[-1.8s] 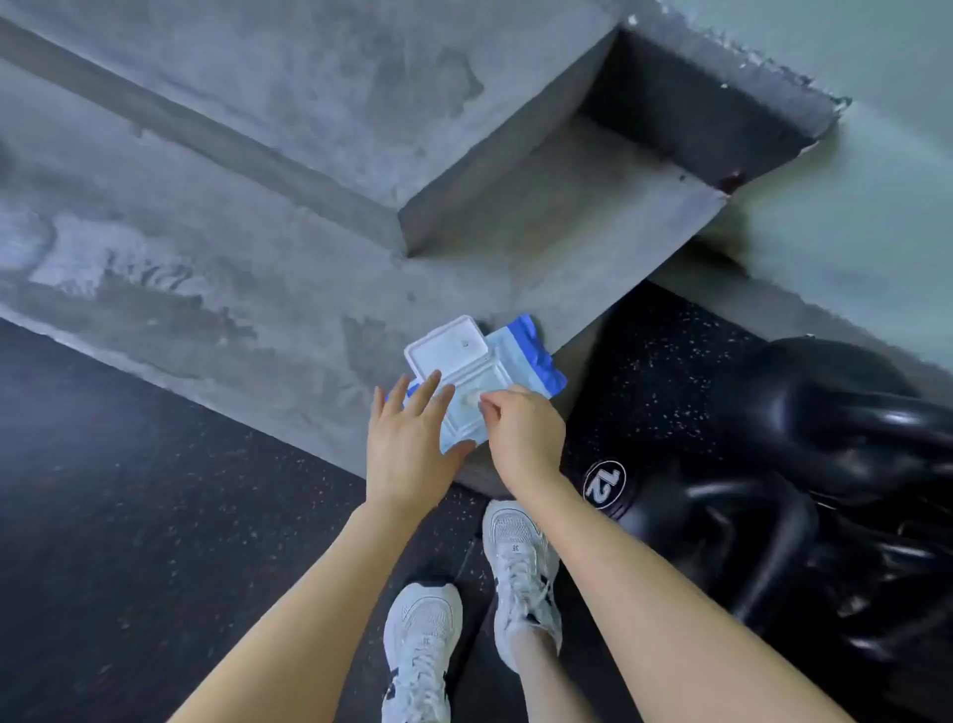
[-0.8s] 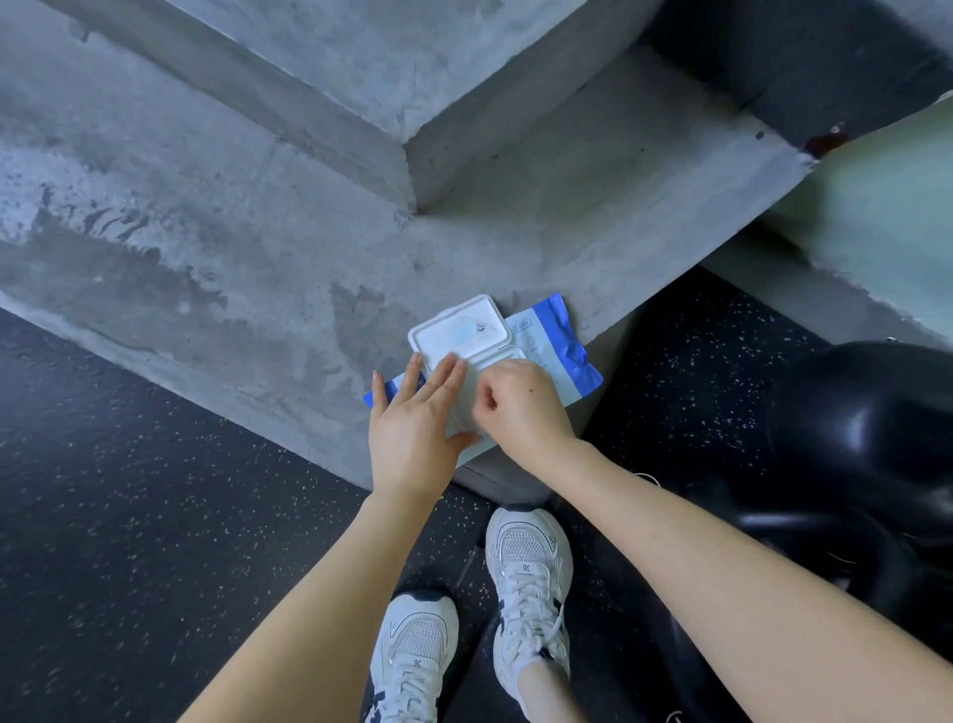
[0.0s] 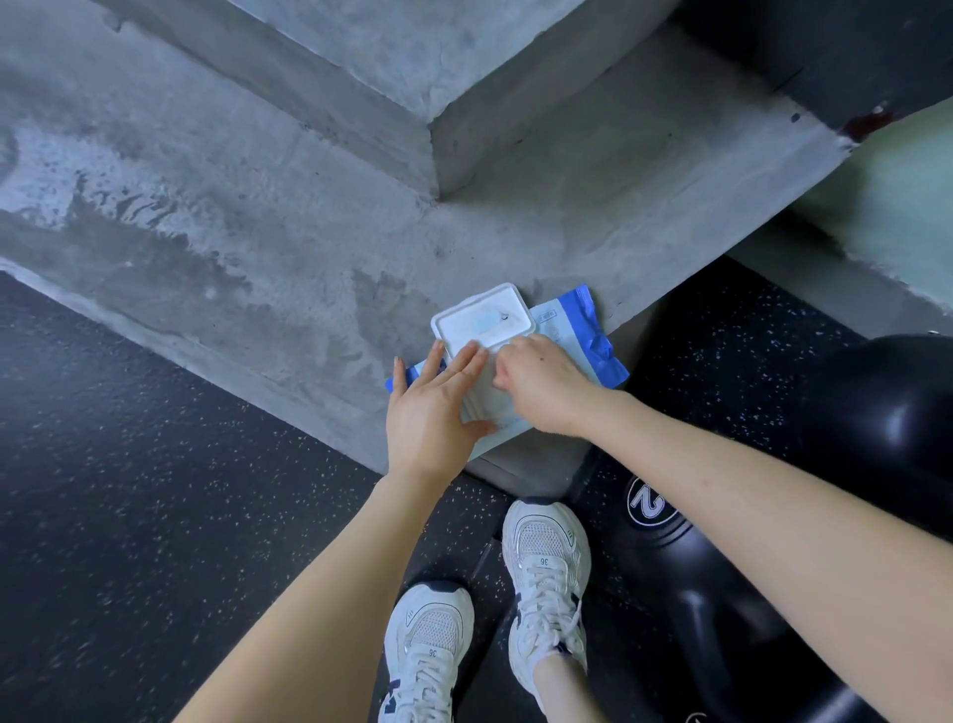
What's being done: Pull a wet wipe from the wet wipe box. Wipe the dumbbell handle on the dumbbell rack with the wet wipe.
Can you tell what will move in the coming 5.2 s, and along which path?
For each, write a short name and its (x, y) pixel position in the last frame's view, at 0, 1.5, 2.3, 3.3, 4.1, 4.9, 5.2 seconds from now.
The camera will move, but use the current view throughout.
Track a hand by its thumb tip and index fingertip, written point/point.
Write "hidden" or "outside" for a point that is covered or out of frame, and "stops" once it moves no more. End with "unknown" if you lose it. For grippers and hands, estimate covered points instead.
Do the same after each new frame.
white wet wipe: hidden (513, 388) (588, 404) hidden hidden hidden hidden
right hand: (493, 363)/(503, 377) (560, 422)/(533, 403) (612, 383)/(607, 413) unknown

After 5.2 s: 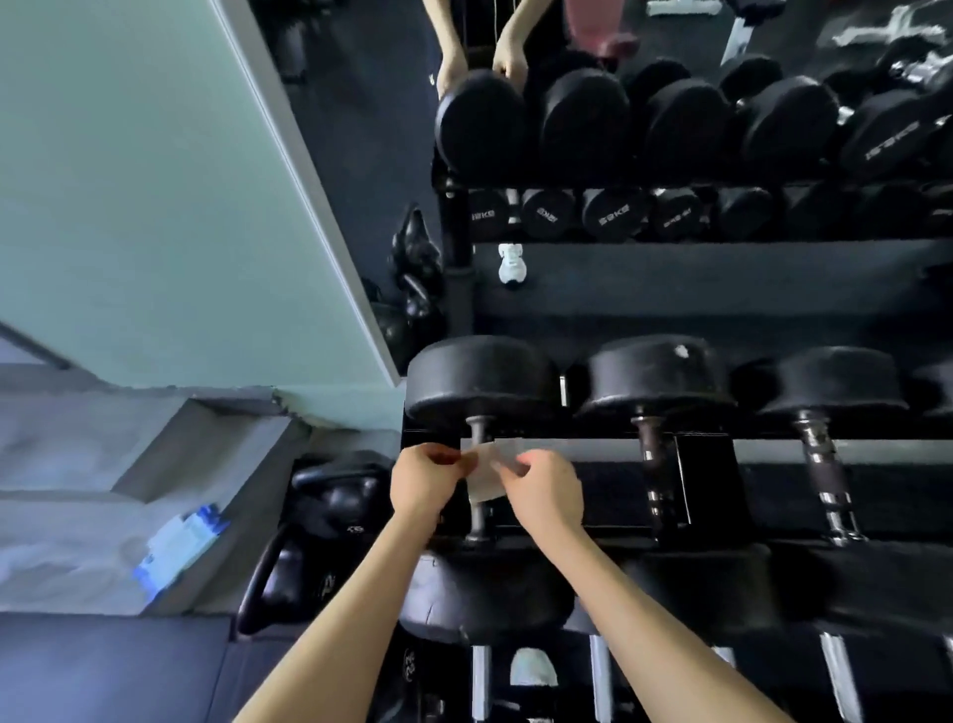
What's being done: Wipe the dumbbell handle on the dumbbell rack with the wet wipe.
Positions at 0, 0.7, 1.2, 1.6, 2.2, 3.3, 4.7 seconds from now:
white wet wipe: (490, 470) (479, 451) (479, 468) (485, 491) (473, 438) (478, 496) (490, 435)
left hand: (479, 453)/(465, 458) (425, 407)/(422, 400) (472, 367)/(423, 355) (466, 367)/(417, 350) (469, 365)/(422, 353) (465, 367)/(413, 349) (465, 367)/(413, 351)
right hand: (500, 456)/(515, 459) (473, 446)/(488, 475) (463, 426)/(473, 436) (478, 487)/(482, 481) (483, 434)/(488, 440) (470, 487)/(499, 498) (480, 419)/(481, 423)

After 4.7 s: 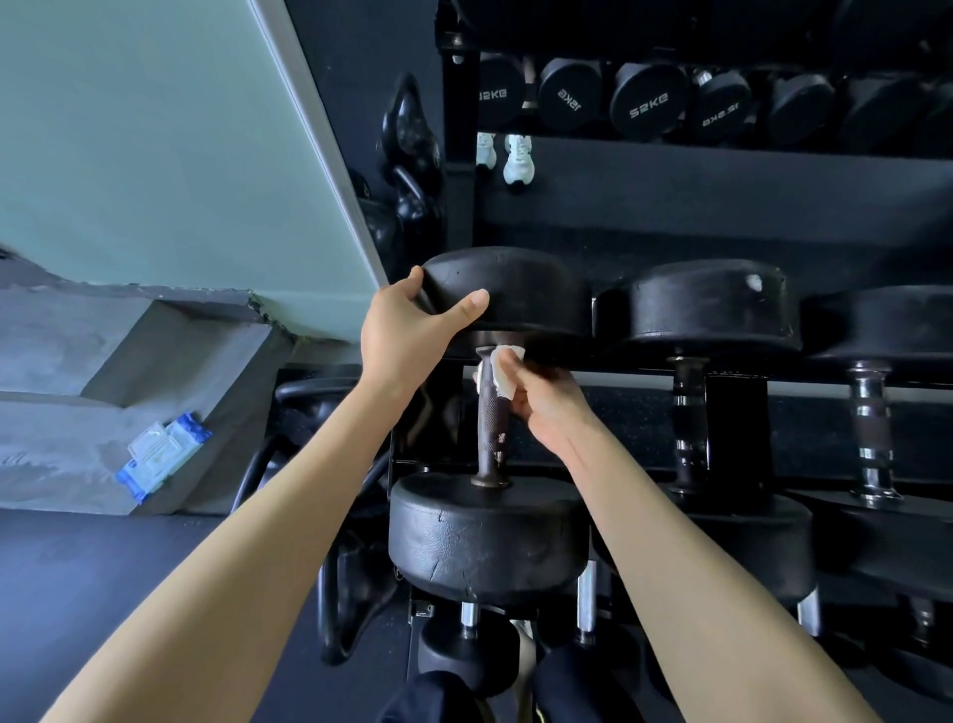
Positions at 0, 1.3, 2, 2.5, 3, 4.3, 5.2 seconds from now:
white wet wipe: (503, 371) (491, 423) (495, 378) (498, 378) (494, 435) (471, 369) (507, 372)
left hand: (484, 290)/(416, 265) (492, 414)/(472, 445) (499, 356)/(493, 383) (498, 349)/(493, 378) (503, 421)/(465, 440) (484, 353)/(486, 373) (496, 343)/(491, 375)
right hand: (493, 352)/(494, 356) (512, 440)/(492, 407) (548, 444)/(526, 471) (553, 447)/(529, 473) (565, 450)/(542, 475) (565, 460)/(535, 463) (561, 466)/(532, 471)

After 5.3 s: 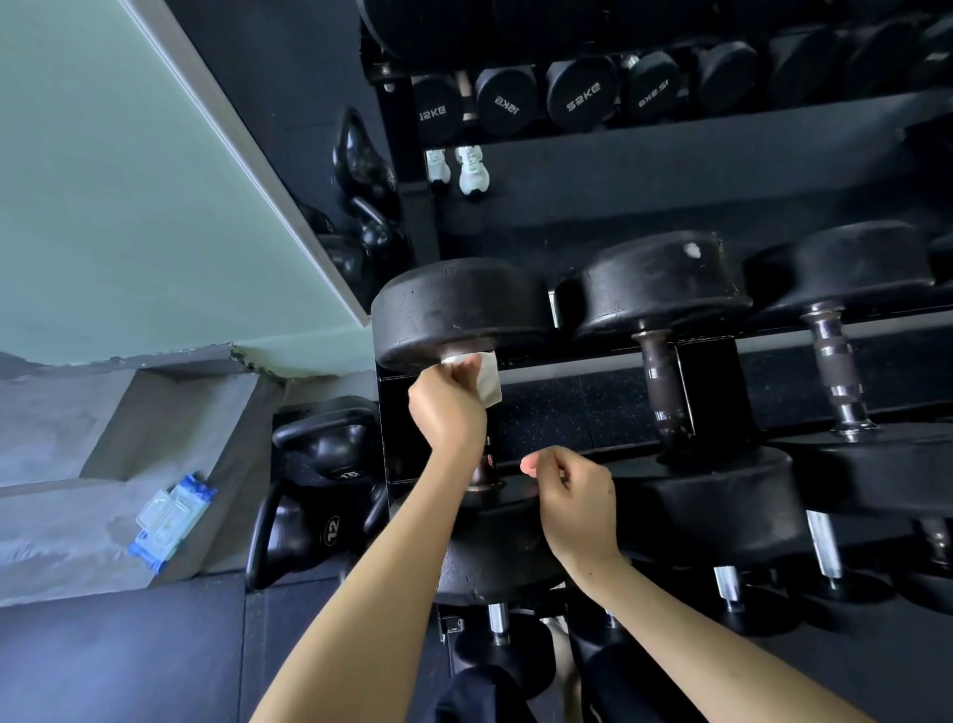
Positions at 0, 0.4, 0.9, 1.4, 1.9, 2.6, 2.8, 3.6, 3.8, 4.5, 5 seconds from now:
white wet wipe: (482, 377) (468, 379) (482, 452) (475, 438) (502, 444) (702, 355) (668, 366) (654, 361) (642, 360) (655, 365) (674, 419)
left hand: (464, 349)/(466, 387) (467, 355)/(459, 404) (492, 439)/(445, 457) (493, 437)/(463, 459) (520, 437)/(513, 433) (647, 351)/(637, 336) (626, 314)/(622, 301) (679, 268)/(637, 228) stops
right hand: (547, 456)/(520, 466) (546, 454)/(521, 470) (550, 452)/(526, 469) (549, 453)/(527, 471) (532, 440)/(544, 423) (693, 343)/(724, 377) (670, 350)/(662, 372) (652, 334)/(640, 350) (640, 333)/(655, 364) (639, 353)/(637, 360) (659, 420)/(650, 420)

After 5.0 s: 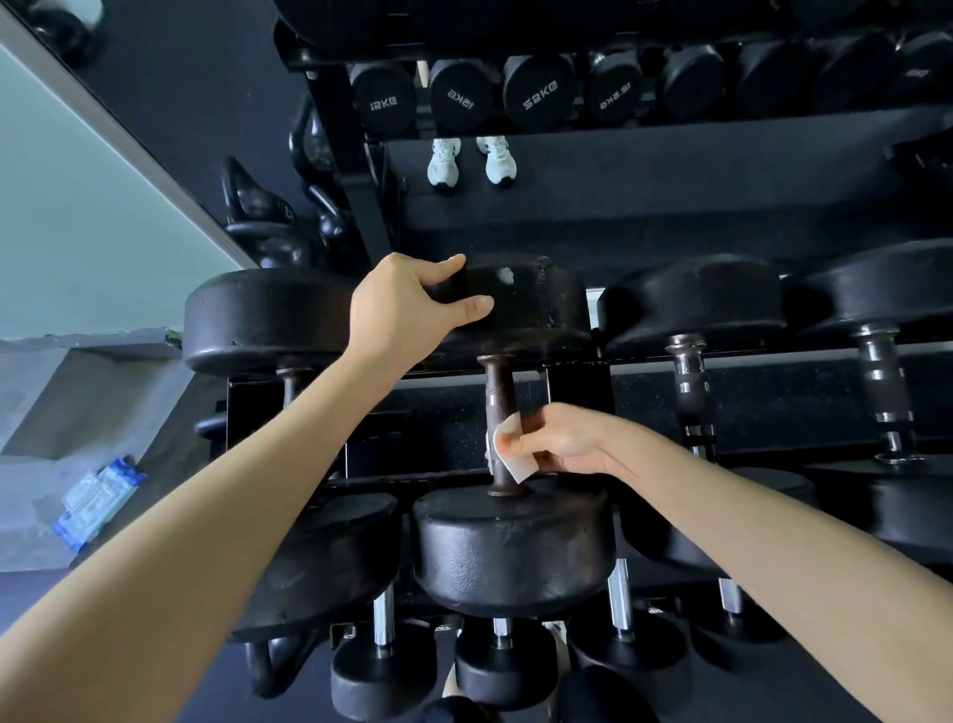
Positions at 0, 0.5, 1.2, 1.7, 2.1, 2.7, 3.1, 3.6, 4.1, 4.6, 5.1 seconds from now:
white wet wipe: (511, 449) (504, 453) (491, 442) (483, 387) (498, 384) (513, 442) (498, 423) (502, 403) (504, 403) (497, 412) (505, 436)
left hand: (490, 293)/(460, 247) (487, 291)/(459, 245) (489, 292)/(459, 246) (487, 290)/(457, 245) (487, 290)/(457, 243) (447, 296)/(438, 272) (496, 424)/(472, 467) (511, 385)/(502, 385) (516, 376)/(491, 411) (510, 386)/(506, 412) (512, 417)/(499, 446)
right hand: (491, 450)/(489, 448) (492, 477)/(518, 474) (502, 413)/(508, 443) (499, 354)/(505, 373) (494, 364)/(489, 370) (503, 424)/(544, 445) (512, 418)/(499, 413) (553, 449)/(537, 454) (558, 449)/(546, 477) (556, 451)/(547, 482) (554, 455)/(545, 488)

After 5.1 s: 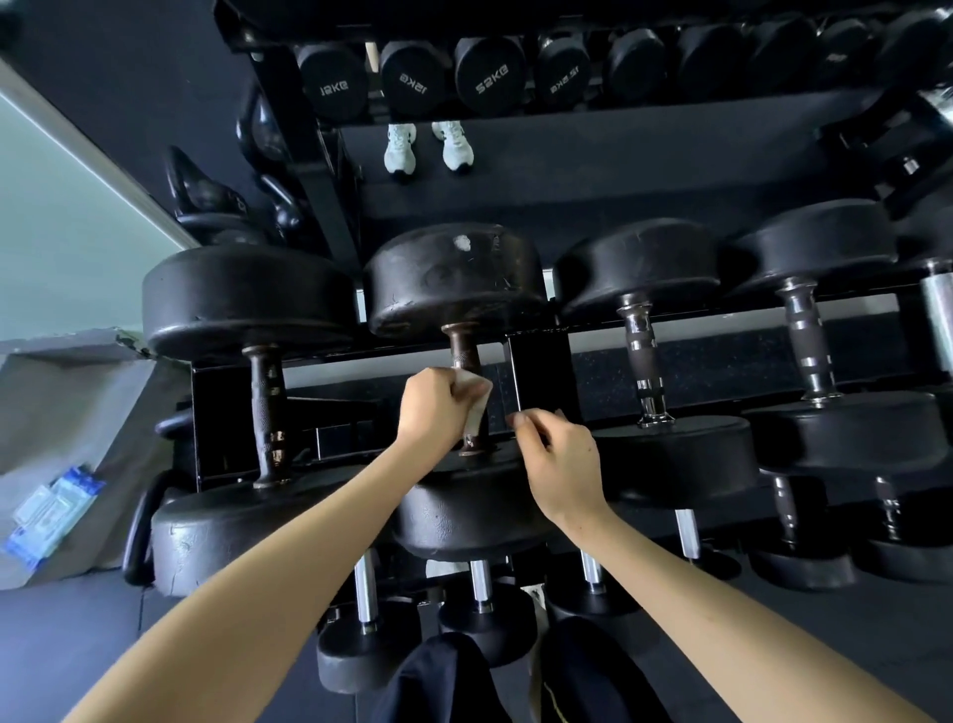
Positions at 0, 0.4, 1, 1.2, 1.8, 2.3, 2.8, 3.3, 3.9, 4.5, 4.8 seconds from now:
white wet wipe: (472, 400) (463, 355) (464, 392) (463, 422) (475, 426) (468, 405) (476, 354) (470, 364) (460, 428) (721, 362) (673, 333)
left hand: (478, 382)/(468, 409) (462, 322)/(467, 347) (481, 374)/(446, 402) (484, 422)/(466, 434) (485, 422)/(448, 431) (471, 394)/(470, 415) (482, 336)/(469, 352) (482, 358)/(471, 361) (470, 420)/(437, 438) (658, 375)/(646, 371) (632, 300)/(603, 284)
right hand: (519, 412)/(512, 442) (522, 414)/(507, 431) (525, 418)/(505, 423) (529, 419)/(509, 425) (532, 420)/(512, 419) (534, 424)/(513, 421) (532, 419)/(511, 420) (539, 420)/(514, 423) (526, 416)/(509, 421) (719, 357)/(741, 379) (664, 336)/(686, 360)

